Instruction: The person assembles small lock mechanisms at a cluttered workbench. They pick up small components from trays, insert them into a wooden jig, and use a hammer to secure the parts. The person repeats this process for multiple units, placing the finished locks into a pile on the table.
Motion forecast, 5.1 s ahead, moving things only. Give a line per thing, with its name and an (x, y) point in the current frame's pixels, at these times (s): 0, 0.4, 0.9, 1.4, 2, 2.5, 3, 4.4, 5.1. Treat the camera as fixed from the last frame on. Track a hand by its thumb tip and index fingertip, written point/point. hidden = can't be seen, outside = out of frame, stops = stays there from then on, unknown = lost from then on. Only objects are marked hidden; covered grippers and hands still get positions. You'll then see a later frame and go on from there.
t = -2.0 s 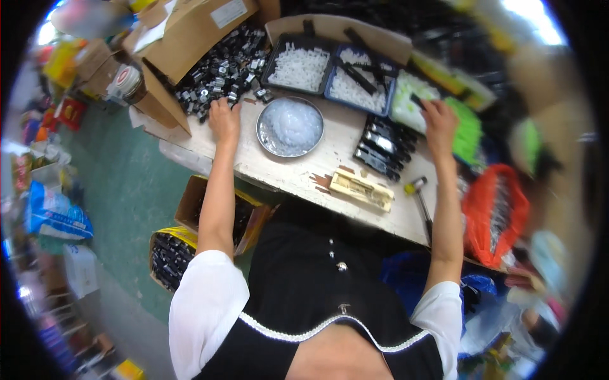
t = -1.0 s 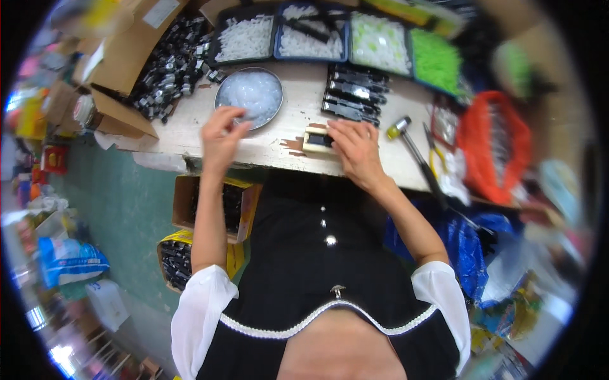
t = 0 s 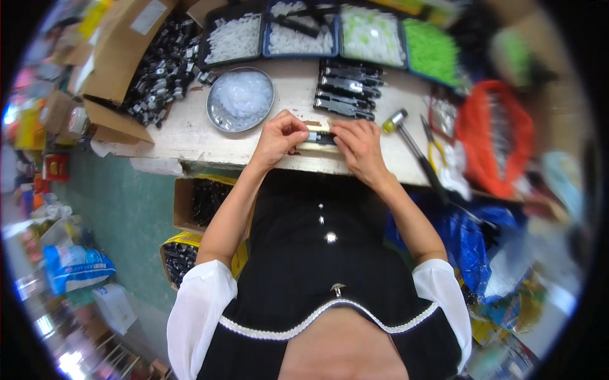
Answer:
small white plastic piece: hidden hidden hidden (288, 25) (340, 119) (331, 117) (328, 122) hidden hidden
left hand: (308, 135)/(306, 134) (306, 65)/(298, 55) (299, 42)/(293, 38) (291, 26)/(287, 22) (341, 122)/(343, 112) (337, 132)/(337, 113) (328, 127)/(330, 117) (322, 140)/(314, 129) (370, 51)/(363, 46)
right hand: (341, 139)/(338, 128) (440, 110)/(441, 105) (444, 110)/(442, 104) (452, 105)/(449, 99) (356, 115)/(354, 112) (345, 125)/(340, 122) (334, 126)/(337, 122) (368, 118)/(370, 113) (439, 114)/(439, 110)

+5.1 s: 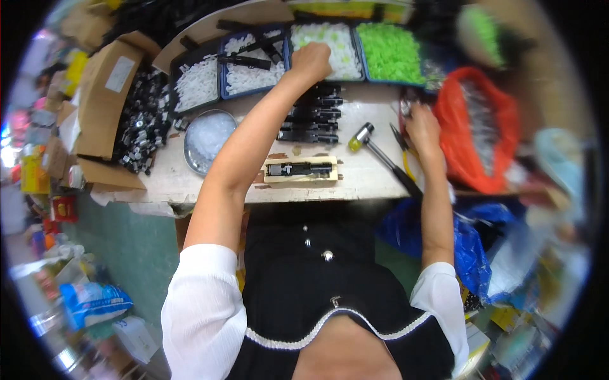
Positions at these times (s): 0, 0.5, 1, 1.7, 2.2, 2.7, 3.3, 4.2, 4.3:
small white plastic piece: hidden (321, 51) (318, 152) (300, 159) (301, 154) (299, 167) hidden hidden hidden
left hand: (330, 67)/(322, 63) (323, 51)/(323, 54) (310, 154)/(312, 150) (296, 160)/(298, 157) (294, 160)/(296, 153) (295, 175)/(294, 161) (295, 173)/(294, 162) (366, 60)/(367, 57) (366, 60)/(367, 57)
right hand: (414, 116)/(413, 111) (421, 115)/(418, 106) (330, 144)/(325, 139) (311, 155)/(303, 151) (306, 162)/(307, 156) (306, 170)/(304, 167) (308, 168)/(303, 164) (415, 122)/(413, 118) (414, 121)/(412, 118)

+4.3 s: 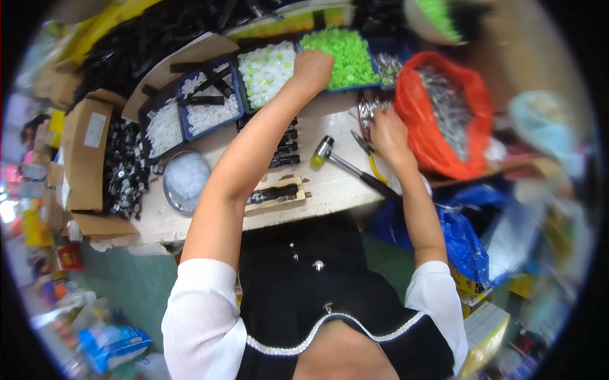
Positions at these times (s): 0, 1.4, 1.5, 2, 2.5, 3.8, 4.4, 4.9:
left hand: (318, 71)/(320, 68) (275, 196)/(279, 185) (276, 197)/(279, 187) (268, 192)/(269, 185) (261, 189)/(262, 182) (275, 194)/(273, 189) (209, 139)/(203, 130) (181, 121)/(185, 115)
right hand: (379, 121)/(377, 118) (288, 183)/(280, 180) (286, 184)/(278, 182) (279, 188)/(265, 182) (276, 190)/(273, 185) (422, 100)/(422, 92) (453, 105)/(457, 95) (453, 111)/(457, 106)

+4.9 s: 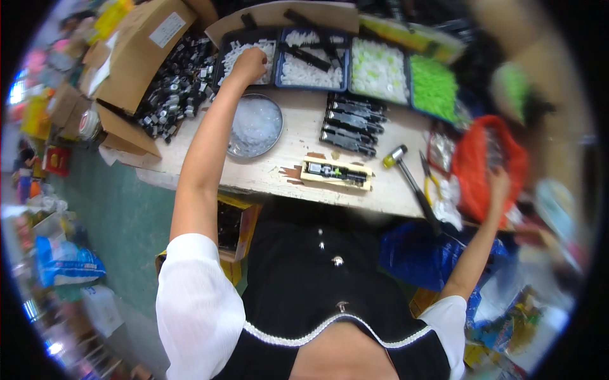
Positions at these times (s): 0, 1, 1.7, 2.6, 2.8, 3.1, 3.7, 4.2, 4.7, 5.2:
slim white plastic pin: hidden (229, 62) (241, 131) (311, 154) (314, 156) (316, 157) (320, 163) (322, 170) (347, 166) (343, 170)
flat silver metal plate: hidden hidden (491, 151) (326, 173) (327, 172) (326, 170) (328, 175) (336, 176) (360, 171) (358, 175)
left hand: (259, 67)/(264, 64) (234, 67)/(234, 60) (241, 134)/(240, 128) (312, 159)/(311, 148) (314, 160)/(313, 150) (315, 159)/(315, 151) (320, 165)/(322, 158) (318, 158)/(323, 159) (325, 167)/(323, 155) (334, 176)/(333, 163)
right hand: (490, 170)/(494, 168) (498, 167)/(500, 159) (495, 153)/(496, 142) (335, 183)/(332, 131) (337, 183)/(335, 129) (339, 183)/(336, 126) (336, 181)/(328, 137) (351, 181)/(347, 170) (372, 178)/(368, 171) (370, 181)/(368, 174)

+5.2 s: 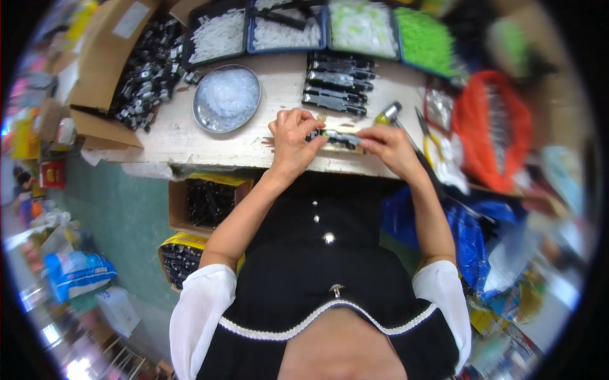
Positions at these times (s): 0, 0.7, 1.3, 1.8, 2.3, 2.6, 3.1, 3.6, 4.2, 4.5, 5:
yellow-faced hammer: (397, 124) (397, 124) (397, 124) (397, 124) (397, 124) (397, 124) hidden hidden (400, 126) (397, 129) (371, 141)
long black casing cover: hidden hidden hidden hidden outside outside (368, 97) (310, 133) (326, 136) stops
left hand: (322, 141)/(320, 127) (322, 141)/(321, 139) (321, 142)/(320, 139) (321, 146)/(321, 141) (320, 146)/(321, 141) (322, 143)/(322, 139) (312, 144)/(308, 129) (299, 142)/(293, 120) (302, 144)/(314, 123) (297, 141)/(326, 135) (297, 140)/(327, 135)
right hand: (363, 143)/(360, 135) (359, 141)/(360, 135) (353, 140)/(361, 139) outside outside outside (358, 103)/(361, 79) (316, 142)/(313, 125) (390, 127)/(397, 112) (397, 138)/(400, 127) (371, 146)/(378, 143)

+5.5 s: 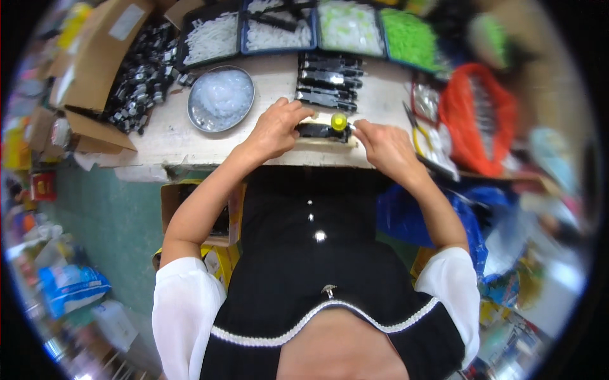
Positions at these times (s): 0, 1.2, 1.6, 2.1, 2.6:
yellow-faced hammer: (353, 128) (376, 120) (394, 127) stops
long black casing base: (323, 133) (323, 134) (327, 106) hidden hidden
long black casing cover: (322, 130) (324, 131) (329, 104) hidden hidden
long black casing base: (272, 20) (272, 20) (272, 20) (273, 21) (304, 41)
left hand: (293, 130)/(314, 113) (306, 137)/(317, 114) (319, 97)/(324, 91) (235, 89)/(234, 86) (199, 82)/(192, 77)
right hand: (357, 132)/(362, 130) (374, 126)/(375, 116) (396, 119)/(397, 113) (298, 27)/(300, 23) (339, 41)/(337, 41)

